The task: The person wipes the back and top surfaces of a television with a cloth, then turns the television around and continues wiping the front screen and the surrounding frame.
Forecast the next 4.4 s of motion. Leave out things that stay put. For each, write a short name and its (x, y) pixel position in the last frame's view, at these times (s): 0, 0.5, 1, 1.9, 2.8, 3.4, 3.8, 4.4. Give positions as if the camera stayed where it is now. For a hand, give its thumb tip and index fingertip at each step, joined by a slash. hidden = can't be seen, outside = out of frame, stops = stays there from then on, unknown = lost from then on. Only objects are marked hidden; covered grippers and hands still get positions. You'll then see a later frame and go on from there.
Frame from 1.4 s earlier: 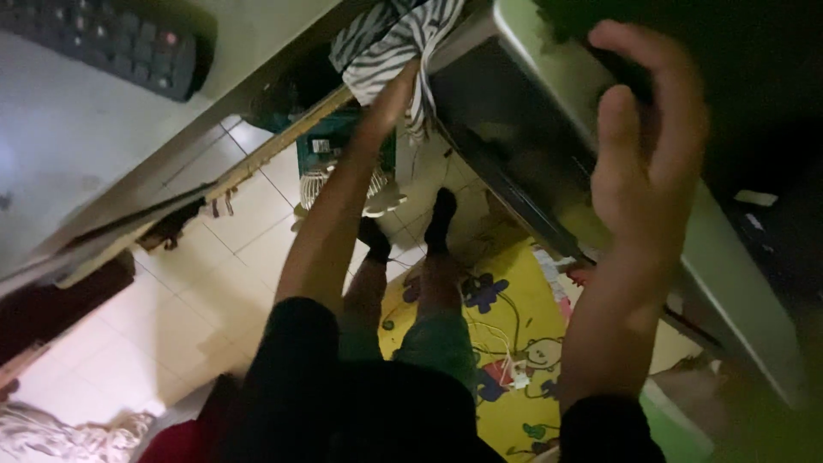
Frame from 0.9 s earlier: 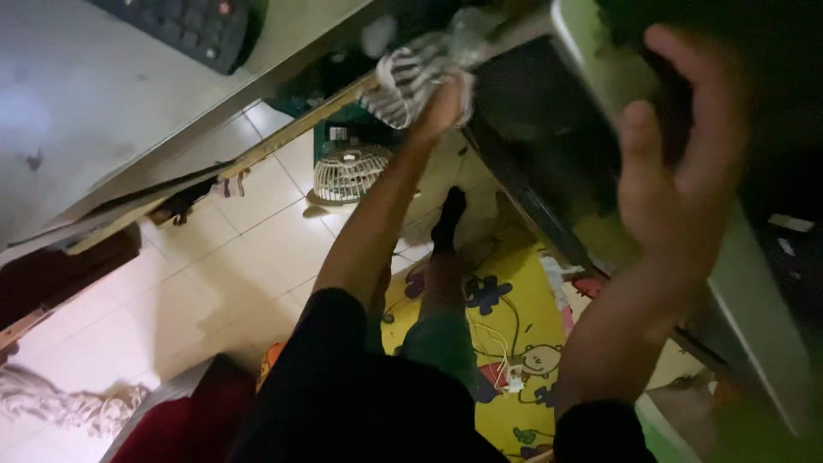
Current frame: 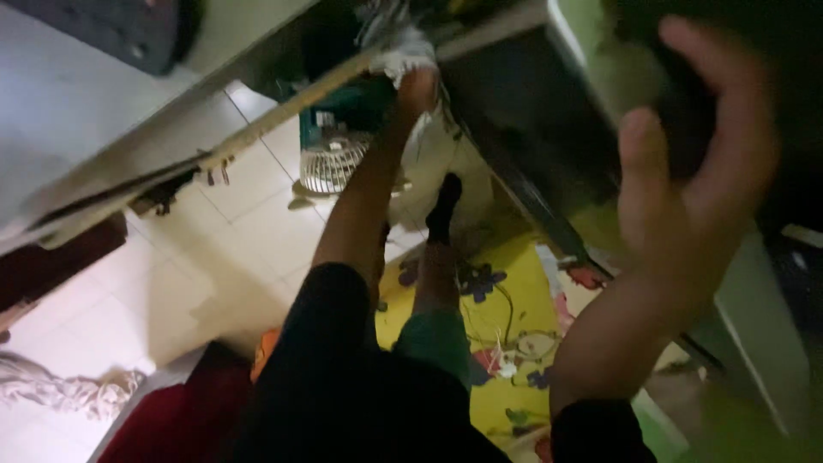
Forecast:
grey and white striped cloth: (403, 49) (468, 77) (425, 86) (687, 349) (629, 257) (585, 278) (616, 279) (613, 303)
left hand: (433, 78)/(432, 79) (524, 91)/(523, 77) (451, 114)/(457, 112) (715, 421)/(734, 401) (748, 390)/(774, 361) (751, 392)/(782, 360) (752, 401)/(783, 374) (728, 403)/(760, 375)
right hand: (624, 123)/(668, 58) (652, 129)/(691, 69) (591, 134)/(632, 101) (692, 373)/(691, 347) (614, 283)/(610, 269) (596, 277)/(587, 265) (606, 300)/(597, 285) (607, 304)/(597, 286)

